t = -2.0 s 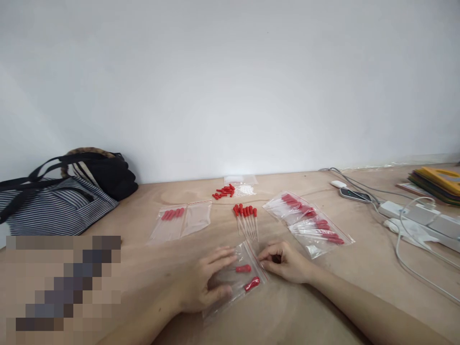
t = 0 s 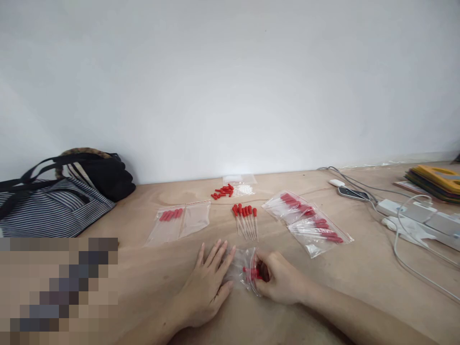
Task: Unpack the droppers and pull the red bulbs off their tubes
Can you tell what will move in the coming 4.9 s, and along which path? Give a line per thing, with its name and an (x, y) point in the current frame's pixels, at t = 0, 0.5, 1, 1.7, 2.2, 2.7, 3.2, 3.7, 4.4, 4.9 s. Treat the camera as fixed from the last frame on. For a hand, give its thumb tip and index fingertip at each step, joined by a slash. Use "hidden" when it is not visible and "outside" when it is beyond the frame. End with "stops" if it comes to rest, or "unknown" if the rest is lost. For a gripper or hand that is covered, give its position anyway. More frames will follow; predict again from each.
clear zip bag: (231, 269) (235, 266) (239, 268) (235, 278) (188, 222) (182, 218) stops
clear zip bag: (167, 225) (167, 225) (167, 225) (167, 225) (167, 225) (148, 217) (132, 210) (234, 276) (224, 286) (221, 294)
pair of red-bulb droppers: (246, 272) (254, 260) (268, 253) (258, 219) (261, 221) stops
pair of red-bulb droppers: hidden hidden hidden hidden hidden hidden hidden (241, 281) (230, 291) (226, 300)
small bunch of red-bulb droppers: hidden hidden hidden hidden hidden hidden hidden (236, 259) (231, 275) (228, 283)
left hand: (230, 280)/(238, 250) (231, 280)/(236, 250) (230, 281)/(237, 251) (228, 275)/(229, 256) (184, 225)/(181, 222) unknown
right hand: (258, 284)/(255, 278) (264, 262)/(262, 258) (272, 238)/(274, 237) (254, 206)/(254, 205) (265, 229)/(260, 227) (263, 236)/(259, 236) (264, 235)/(261, 235) (265, 262)/(260, 263) (257, 270)/(253, 273) (248, 280)/(244, 285)

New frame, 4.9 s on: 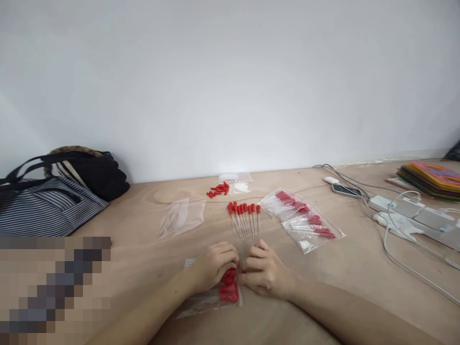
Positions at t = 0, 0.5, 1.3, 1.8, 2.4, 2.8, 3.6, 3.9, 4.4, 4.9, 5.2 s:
clear zip bag: (211, 292) (212, 297) (211, 302) (214, 303) (218, 302) (218, 303) (220, 293) (229, 281) (229, 279) (224, 273) (224, 272)
pair of red-bulb droppers: (219, 298) (222, 300) (224, 302) (227, 301) (230, 299) (230, 300) (232, 293) (236, 293) (237, 288) (235, 275) (237, 273)
small bunch of red-bulb droppers: (221, 281) (221, 282) (221, 282) (224, 283) (226, 282) (225, 284) (226, 275) (231, 272) (231, 271) (226, 267) (226, 267)
left hand: (233, 262)/(235, 272) (242, 262)/(237, 270) (239, 261)/(237, 274) (241, 265)/(242, 269) (239, 264)/(240, 271) (242, 267)/(236, 273) (234, 261)/(242, 260) (228, 313)/(233, 254) (229, 293)/(237, 260) (225, 279)/(234, 256) (226, 279)/(234, 257)
right hand: (241, 278)/(237, 282) (246, 275)/(246, 279) (244, 277)/(249, 281) (252, 273)/(254, 279) (250, 272)/(253, 276) (248, 271)/(250, 273) (253, 271)/(255, 274) (258, 278)/(252, 279) (249, 291)/(252, 284) (252, 288)/(245, 273) (248, 282)/(246, 275)

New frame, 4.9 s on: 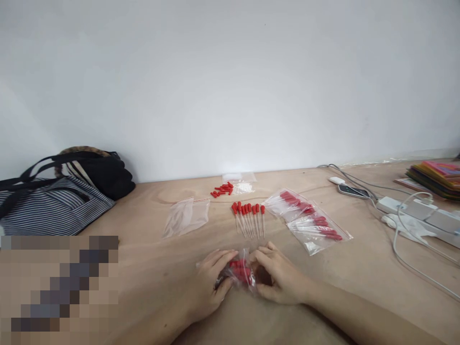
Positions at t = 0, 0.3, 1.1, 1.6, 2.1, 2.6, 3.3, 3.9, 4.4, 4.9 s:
clear zip bag: (230, 272) (230, 271) (232, 273) (228, 280) (228, 280) (228, 280) (226, 282) (226, 281) (222, 283) (221, 285)
pair of red-bulb droppers: (240, 275) (243, 273) (268, 241) (249, 214) (227, 219) (230, 218) (227, 219) (228, 219) (233, 216) (232, 215)
left hand: (230, 279)/(239, 256) (232, 279)/(239, 256) (230, 281)/(240, 256) (254, 225)/(252, 224) (236, 219)/(227, 220) (238, 218)/(228, 216) (228, 215)/(226, 217) (223, 217)/(226, 216) (225, 218)/(231, 215) (221, 250)/(224, 236)
right hand: (258, 289)/(250, 273) (254, 282)/(252, 275) (274, 229)/(276, 226) (250, 201)/(253, 200) (256, 235)/(256, 234) (259, 259)/(259, 261) (252, 267)/(251, 263) (251, 266)/(247, 259) (242, 273)/(246, 269) (245, 271)/(246, 272)

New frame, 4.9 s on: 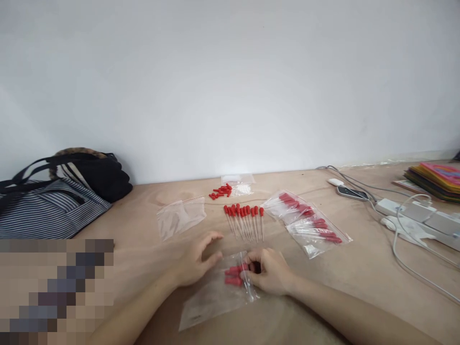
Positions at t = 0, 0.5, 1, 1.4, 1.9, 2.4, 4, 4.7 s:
clear zip bag: (219, 290) (222, 282) (225, 280) (229, 279) (219, 291) stops
small bunch of red-bulb droppers: (226, 277) (229, 281) (237, 276) (254, 261) (277, 230) (244, 228) hidden (223, 219)
left hand: (219, 255)/(222, 239) (223, 291)/(230, 254) (222, 293)/(231, 257) (223, 294)/(233, 259) (231, 253)/(236, 244) (255, 228)/(245, 236) unknown
right hand: (244, 276)/(245, 276) (236, 296)/(239, 283) (244, 289)/(240, 277) (257, 268)/(253, 261) (271, 214)/(278, 220) (240, 206)/(241, 210) (266, 255)/(265, 258) (265, 258)/(264, 260)

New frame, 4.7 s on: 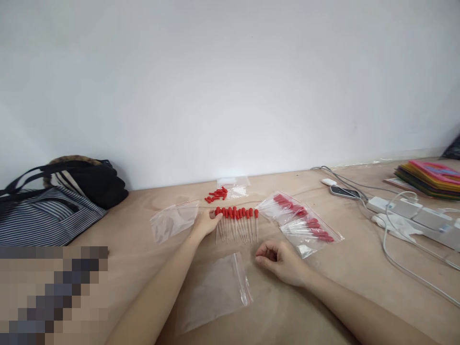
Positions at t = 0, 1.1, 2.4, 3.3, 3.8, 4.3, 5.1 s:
clear zip bag: (214, 292) (214, 292) (163, 226) (159, 231) stops
zip bag full of red-bulb droppers: (311, 234) (311, 234) (311, 234) (310, 238) (269, 283) (207, 298) (203, 303)
right hand: (259, 260)/(259, 262) (259, 262)/(259, 263) (260, 262)/(259, 264) (321, 235)/(329, 240) (279, 258)/(284, 255) (224, 264)/(231, 269) (231, 273)/(238, 279)

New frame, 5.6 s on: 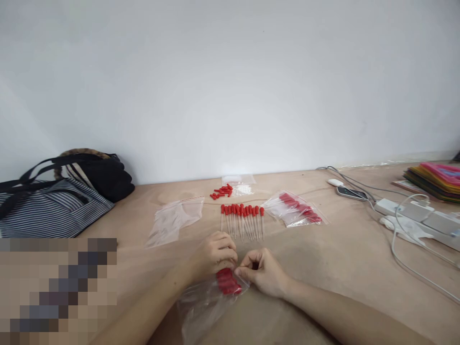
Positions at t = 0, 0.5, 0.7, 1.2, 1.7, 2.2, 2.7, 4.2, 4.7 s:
zip bag full of red-bulb droppers: (213, 299) (214, 299) (215, 296) (219, 297) (220, 298) (219, 297) (219, 298) (227, 278) (228, 273)
left hand: (238, 261)/(235, 266) (237, 260)/(234, 266) (236, 256)/(231, 267) (239, 261)/(236, 270) (239, 264)/(237, 271) (240, 264)/(238, 271) (241, 262)/(237, 272) (229, 291)/(234, 261) (228, 278)/(233, 260)
right hand: (235, 274)/(241, 279) (233, 272)/(242, 278) (235, 258)/(242, 270) (237, 269)/(242, 275) (247, 267)/(244, 274) (241, 270)/(244, 275) (246, 265)/(243, 273) (244, 293)/(245, 277) (241, 283)/(239, 271)

